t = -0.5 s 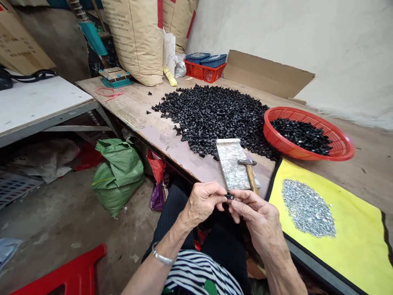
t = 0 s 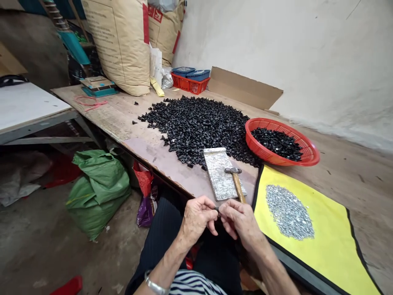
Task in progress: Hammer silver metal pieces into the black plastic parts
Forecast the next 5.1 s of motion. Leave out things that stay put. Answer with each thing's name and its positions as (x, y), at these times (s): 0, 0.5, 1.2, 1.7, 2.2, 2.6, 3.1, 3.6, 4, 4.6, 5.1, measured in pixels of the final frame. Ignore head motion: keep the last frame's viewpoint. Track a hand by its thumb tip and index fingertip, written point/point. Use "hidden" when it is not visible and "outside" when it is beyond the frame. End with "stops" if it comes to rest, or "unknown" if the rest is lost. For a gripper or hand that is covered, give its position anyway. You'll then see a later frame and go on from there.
small black plastic part: hidden hidden (203, 175) (209, 185) (213, 189) (215, 189) (217, 194) (225, 197) (223, 199) (224, 203) (224, 204)
small silver metal piece: hidden hidden hidden (285, 203) (234, 201) (232, 203) (235, 204) (229, 199) (226, 199) (227, 203) (226, 205)
left hand: (218, 214)/(216, 211) (190, 179)/(195, 178) (205, 174)/(199, 174) (211, 184)/(205, 182) (214, 187)/(213, 187) (219, 191)/(213, 188) (222, 195)/(216, 190) (229, 201)/(223, 194) (229, 201)/(222, 196) (231, 206)/(224, 202) (228, 206)/(223, 205)

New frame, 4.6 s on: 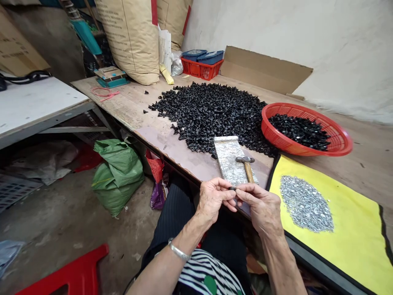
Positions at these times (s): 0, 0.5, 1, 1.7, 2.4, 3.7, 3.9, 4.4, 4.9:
small black plastic part: (233, 188) (233, 190) (229, 185) (230, 180) (233, 186) (233, 189) (234, 190) (232, 187) (231, 188)
small silver metal piece: (236, 189) (235, 191) (242, 185) (241, 179) (236, 186) (236, 189) (237, 190) (234, 189) hidden
left hand: (241, 191)/(233, 188) (237, 192)/(232, 191) (235, 186)/(228, 184) (234, 181)/(226, 179) (237, 190)/(232, 188) (237, 192)/(231, 189) (237, 191)/(230, 188) (236, 190)/(228, 186) (235, 190)/(227, 186)
right hand: (237, 190)/(239, 191) (237, 190)/(240, 192) (247, 185)/(246, 185) (245, 180)/(243, 180) (236, 187)/(239, 186) (237, 188)/(238, 192) (239, 190)/(237, 190) (236, 191)/(234, 190) (238, 193)/(231, 192)

